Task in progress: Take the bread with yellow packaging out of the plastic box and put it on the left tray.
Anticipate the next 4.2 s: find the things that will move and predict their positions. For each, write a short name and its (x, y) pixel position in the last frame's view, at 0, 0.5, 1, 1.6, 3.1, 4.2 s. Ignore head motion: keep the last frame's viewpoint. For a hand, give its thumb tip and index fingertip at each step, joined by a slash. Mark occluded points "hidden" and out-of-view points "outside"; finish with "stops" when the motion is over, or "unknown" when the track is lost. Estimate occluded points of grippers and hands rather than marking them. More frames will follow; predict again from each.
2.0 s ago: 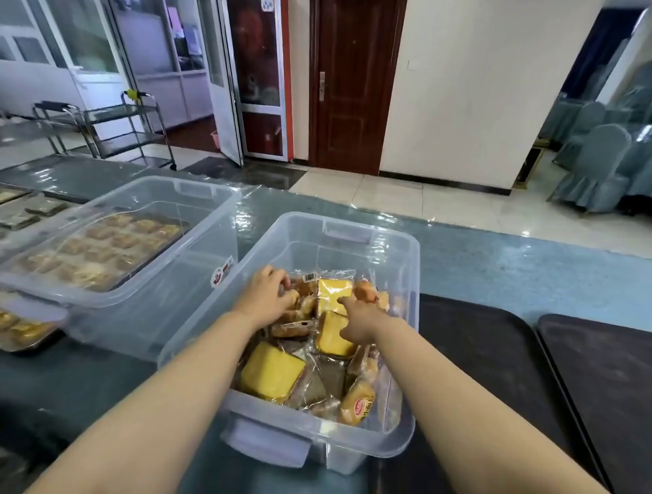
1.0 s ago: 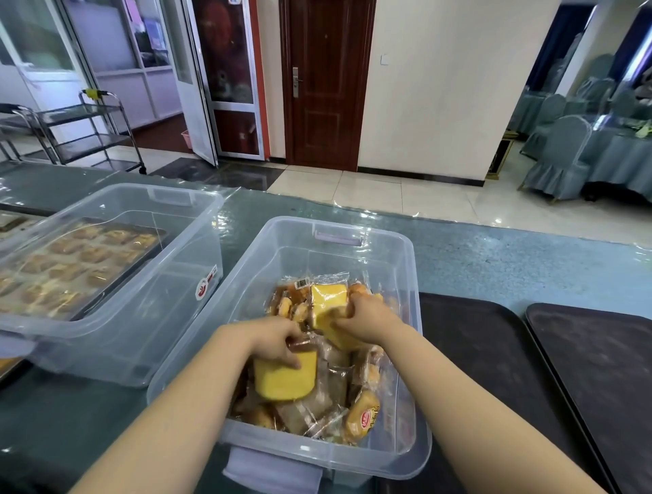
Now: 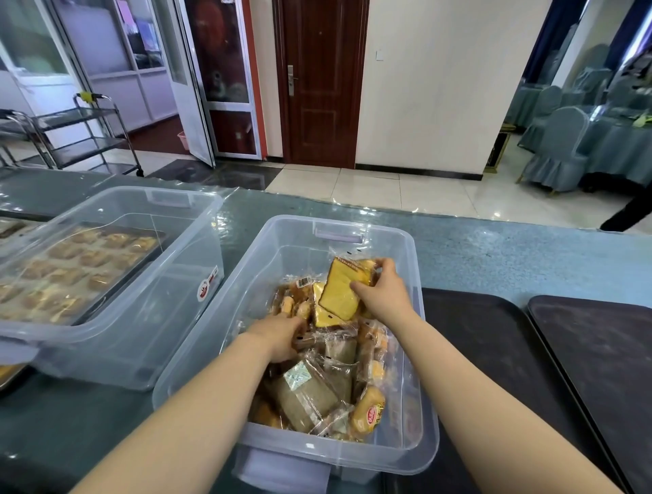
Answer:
wrapped yellow bread slice: (343, 288) (353, 262) (490, 302) (571, 470) outside outside
wrapped yellow bread slice: (364, 273) (384, 252) (513, 340) outside hidden hidden
pair of wrapped yellow bread slices: (309, 341) (301, 306) (414, 286) (501, 422) (487, 465) (487, 465)
left hand: (301, 351)/(304, 326) (300, 281)/(294, 279) (418, 285)/(413, 271) (513, 453)/(518, 442) (433, 321)/(435, 299) (307, 374)/(298, 355)
right hand: (352, 281)/(371, 262) (367, 257)/(387, 250) (519, 296)/(528, 291) (595, 460)/(603, 470) (483, 331)/(482, 296) (338, 376)/(333, 330)

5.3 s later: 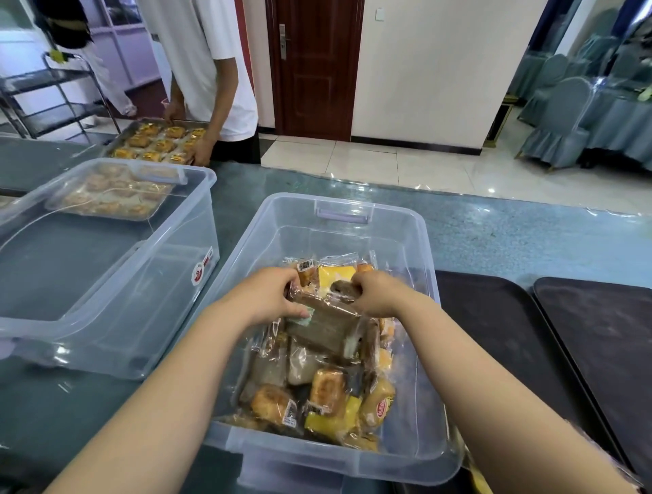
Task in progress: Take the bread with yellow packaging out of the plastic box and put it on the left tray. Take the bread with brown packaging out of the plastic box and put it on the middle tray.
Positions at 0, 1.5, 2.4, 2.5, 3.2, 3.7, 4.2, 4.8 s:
pair of wrapped brown bread slices: (324, 325) outside outside stops
pair of wrapped brown bread slices: (348, 293) outside outside outside outside stops
left hand: (312, 312)/(298, 290) outside outside outside (627, 327)/(615, 306) (367, 261)/(363, 251) (305, 335)/(296, 326) (335, 363)/(338, 350)
right hand: (347, 303)/(358, 298) outside outside outside outside (437, 289)/(435, 260) (373, 318)/(373, 319) (362, 392)/(366, 379)

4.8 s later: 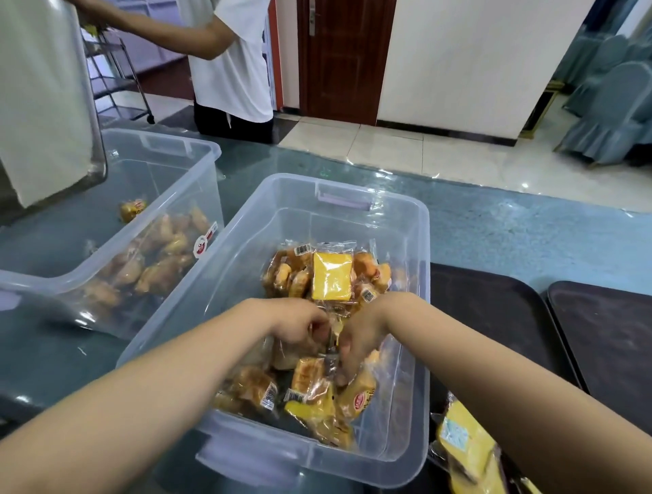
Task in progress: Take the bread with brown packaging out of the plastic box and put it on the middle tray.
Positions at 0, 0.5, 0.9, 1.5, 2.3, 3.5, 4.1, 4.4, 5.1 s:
wrapped small round buns: (255, 386) (255, 386) (261, 371) (259, 375) (261, 372) (521, 290) outside outside outside
wrapped small round buns: (357, 393) (349, 386) (329, 380) (312, 411) (324, 413) (612, 378) outside outside outside
left hand: (317, 351)/(322, 338) (303, 383)/(325, 347) (264, 362)/(269, 344) (247, 379)/(277, 358) (250, 389)/(277, 356) (554, 338)/(559, 267) outside outside outside
right hand: (338, 383)/(347, 370) (343, 374)/(347, 356) (327, 364)/(334, 351) (312, 431)/(311, 386) (328, 423)/(306, 372) outside outside outside outside

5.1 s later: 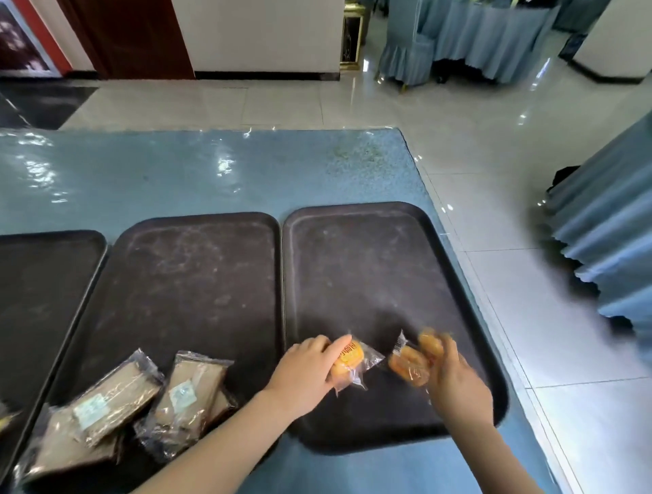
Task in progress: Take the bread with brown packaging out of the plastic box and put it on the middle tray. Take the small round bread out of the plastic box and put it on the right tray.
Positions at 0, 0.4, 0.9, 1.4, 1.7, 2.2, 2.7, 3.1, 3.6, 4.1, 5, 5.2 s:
wrapped small round buns: (349, 362) (356, 374) (344, 373) stops
wrapped small round buns: (417, 358) (404, 362) (430, 355) (430, 355) hidden hidden hidden hidden hidden hidden hidden hidden
left hand: (345, 372)/(347, 328) (354, 418)/(361, 343) (286, 370)/(298, 329) outside/(13, 335) outside outside outside outside outside outside outside outside
right hand: (434, 369)/(436, 341) (411, 380)/(420, 357) (350, 343)/(365, 312) (150, 343)/(178, 311) outside/(15, 313) outside outside outside outside outside outside outside

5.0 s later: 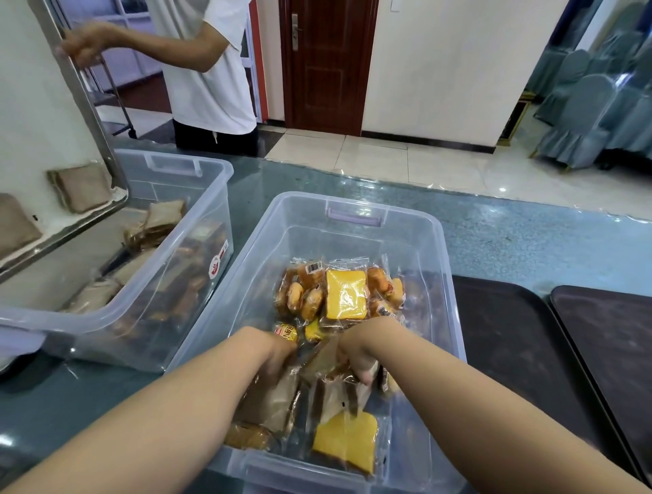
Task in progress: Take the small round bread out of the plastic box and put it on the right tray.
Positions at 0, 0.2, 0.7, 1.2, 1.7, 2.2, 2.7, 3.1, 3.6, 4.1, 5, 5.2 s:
pair of wrapped brown bread slices: (268, 397) (270, 386) (291, 350) (318, 352) (317, 362) (350, 387) (352, 410) (341, 364) (434, 269) outside outside outside
pair of wrapped brown bread slices: (339, 379) (344, 379) (349, 373) (355, 372) (356, 332) (375, 270) (366, 262) (380, 244) (521, 286) outside outside outside
left hand: (274, 387)/(290, 358) (281, 375)/(284, 356) (301, 332)/(297, 323) (325, 331)/(314, 328) (319, 337)/(316, 330) (338, 367)/(338, 365) (347, 395)/(345, 374) (342, 345)/(343, 327) (431, 286)/(434, 262) outside outside outside
right hand: (370, 382)/(352, 357) (374, 369)/(357, 350) (381, 357)/(361, 340) (391, 349)/(365, 335) (390, 317)/(362, 307) (379, 270)/(389, 277) (374, 267)/(386, 260) (388, 249)/(403, 250) (555, 273)/(561, 285) outside outside outside

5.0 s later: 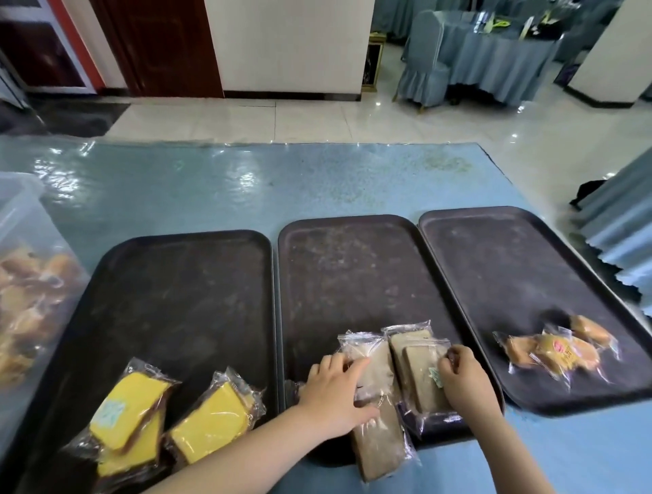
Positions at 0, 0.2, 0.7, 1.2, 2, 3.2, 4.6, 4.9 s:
pair of wrapped brown bread slices: (374, 402) (374, 389) (369, 372) (366, 366) (366, 366) hidden hidden hidden
pair of wrapped brown bread slices: (422, 369) (420, 365) (418, 362) (407, 346) (407, 346) hidden hidden hidden
left hand: (377, 407)/(369, 356) (374, 381)/(363, 352) (377, 432)/(385, 390) (365, 425)/(378, 382) outside outside outside outside
right hand: (443, 361)/(447, 353) (443, 362)/(451, 349) (423, 374)/(440, 349) (428, 375)/(440, 349) (14, 267)/(40, 225) outside outside outside

